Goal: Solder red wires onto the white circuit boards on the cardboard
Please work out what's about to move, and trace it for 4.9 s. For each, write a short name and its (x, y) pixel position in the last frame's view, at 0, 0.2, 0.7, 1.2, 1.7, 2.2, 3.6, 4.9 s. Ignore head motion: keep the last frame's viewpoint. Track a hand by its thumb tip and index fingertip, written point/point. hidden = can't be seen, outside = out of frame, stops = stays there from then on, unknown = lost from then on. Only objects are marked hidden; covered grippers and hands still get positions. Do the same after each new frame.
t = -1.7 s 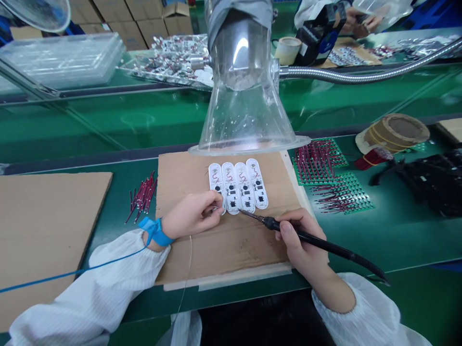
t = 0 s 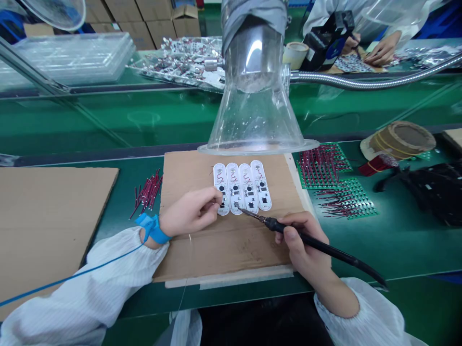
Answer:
black soldering iron: (300, 235) (300, 229) (285, 232) (281, 231) (279, 230) (278, 231) hidden hidden
thin solder wire: (191, 243) (179, 229) (176, 241) (176, 240) (176, 241) (173, 241) hidden hidden
white oval circuit board: (221, 186) (221, 186) (221, 186) (221, 186) (221, 186) (221, 186) (221, 186) (221, 157)
white oval circuit board: (235, 188) (235, 188) (235, 188) (235, 188) (235, 188) (235, 188) (235, 188) (236, 158)
white oval circuit board: (248, 188) (248, 188) (248, 188) (248, 188) (248, 188) (248, 188) (248, 188) (251, 159)
white oval circuit board: (261, 185) (261, 185) (261, 185) (261, 185) (261, 185) (261, 185) (261, 185) (265, 156)
brown cardboard sheet: (230, 220) (230, 220) (230, 220) (230, 220) (230, 220) (230, 220) (230, 220) (234, 178)
left hand: (213, 204)/(218, 208) (209, 199)/(213, 204) (206, 204)/(205, 206) stops
right hand: (281, 226)/(279, 222) (286, 216)/(281, 219) (267, 220)/(265, 222) (263, 221)/(263, 223) (262, 223)/(262, 222) (260, 225)/(260, 222) outside (302, 177)/(292, 170)

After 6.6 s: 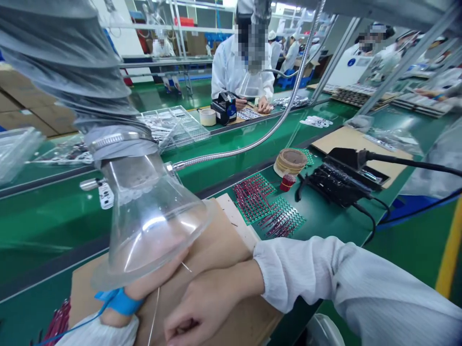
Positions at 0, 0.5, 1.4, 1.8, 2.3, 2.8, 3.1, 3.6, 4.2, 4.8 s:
thin solder wire: (144, 320) (159, 300) (151, 337) (147, 328) (144, 333) (145, 334) stops
banded bundle of red wires: (287, 182) (262, 202) (194, 258) (184, 248) (185, 252) stops
right hand: outside (263, 182)/(263, 188) (187, 274)/(181, 260) (186, 266)/(178, 232) (190, 262)/(179, 234) (193, 264)/(181, 239) (193, 261)/(183, 238) (195, 267)/(178, 244) (189, 266)/(184, 238) (190, 264)/(182, 233)

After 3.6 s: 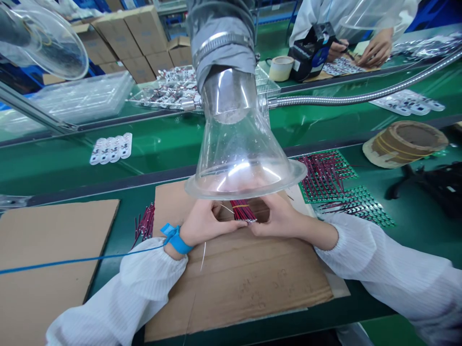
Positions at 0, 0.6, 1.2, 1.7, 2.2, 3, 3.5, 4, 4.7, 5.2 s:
left hand: (249, 222)/(224, 212) (236, 220)/(217, 218) (239, 221)/(219, 212) (239, 218)/(218, 211) (237, 215)/(212, 216) (241, 218)/(212, 215) (241, 216)/(218, 214) (242, 209)/(233, 201) (237, 197)/(240, 195) (237, 197)/(232, 208)
right hand: (246, 223)/(235, 197) (240, 221)/(241, 195) (242, 219)/(242, 190) (242, 219)/(240, 188) (239, 223)/(237, 188) (239, 228)/(239, 192) (235, 222)/(233, 190) (241, 215)/(234, 191) (241, 217)/(228, 195) (235, 224)/(229, 194)

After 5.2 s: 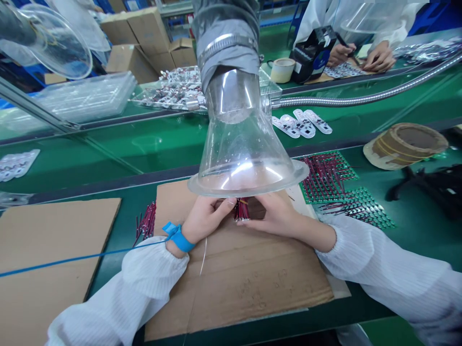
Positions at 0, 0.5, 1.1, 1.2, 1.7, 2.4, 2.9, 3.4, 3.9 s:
thin solder wire: (205, 250) (206, 251) (207, 253) (210, 258) (211, 261) (214, 262) (216, 261) (215, 259) (218, 267)
banded bundle of red wires: (241, 209) (243, 203) (242, 202) (245, 205) (244, 207) (248, 208) (241, 217) (244, 221) (243, 231)
left hand: (238, 196)/(233, 208) (244, 206)/(217, 212) (249, 211)/(249, 198) (249, 212)/(250, 201) (254, 215)/(248, 206) (258, 224)/(254, 212) (251, 220)/(249, 218) (253, 231)/(258, 219) (252, 236)/(248, 230)
right hand: (237, 224)/(231, 194) (238, 216)/(237, 185) (238, 216)/(233, 190) (236, 217)/(232, 192) (243, 211)/(232, 199) (232, 216)/(222, 204) (241, 206)/(220, 203) (237, 224)/(238, 217) (236, 217)/(241, 219)

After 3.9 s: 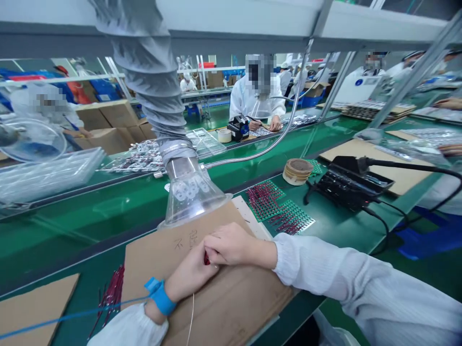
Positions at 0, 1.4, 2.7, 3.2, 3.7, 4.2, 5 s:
thin solder wire: (193, 308) hidden hidden hidden hidden hidden outside
banded bundle of red wires: (208, 257) hidden (297, 184) stops
white oval circuit board: hidden hidden (197, 255) (198, 253) (196, 253) (201, 251) (206, 252)
white oval circuit board: hidden hidden (143, 198) (144, 197) (144, 200) (143, 204) (161, 255)
white oval circuit board: hidden hidden (154, 197) (154, 197) (150, 203) (146, 210) (188, 260)
left hand: (220, 262)/(216, 258) (167, 196)/(158, 195) unknown
right hand: (204, 250)/(210, 251) (281, 190)/(286, 192) (213, 265)/(208, 250) (227, 248)/(218, 245) (215, 295)/(194, 278) (216, 282)/(204, 272) (218, 272)/(210, 267)

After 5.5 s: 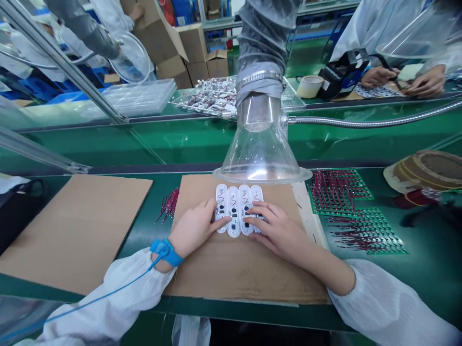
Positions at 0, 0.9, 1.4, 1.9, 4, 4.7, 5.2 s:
black soldering iron: hidden outside hidden hidden (297, 211) (297, 207) (287, 215)
left hand: (227, 216)/(212, 216) (233, 212)/(229, 218) (219, 187)/(220, 190) (218, 193)/(217, 193) unknown
right hand: (250, 232)/(242, 223) (302, 235)/(303, 250) unknown

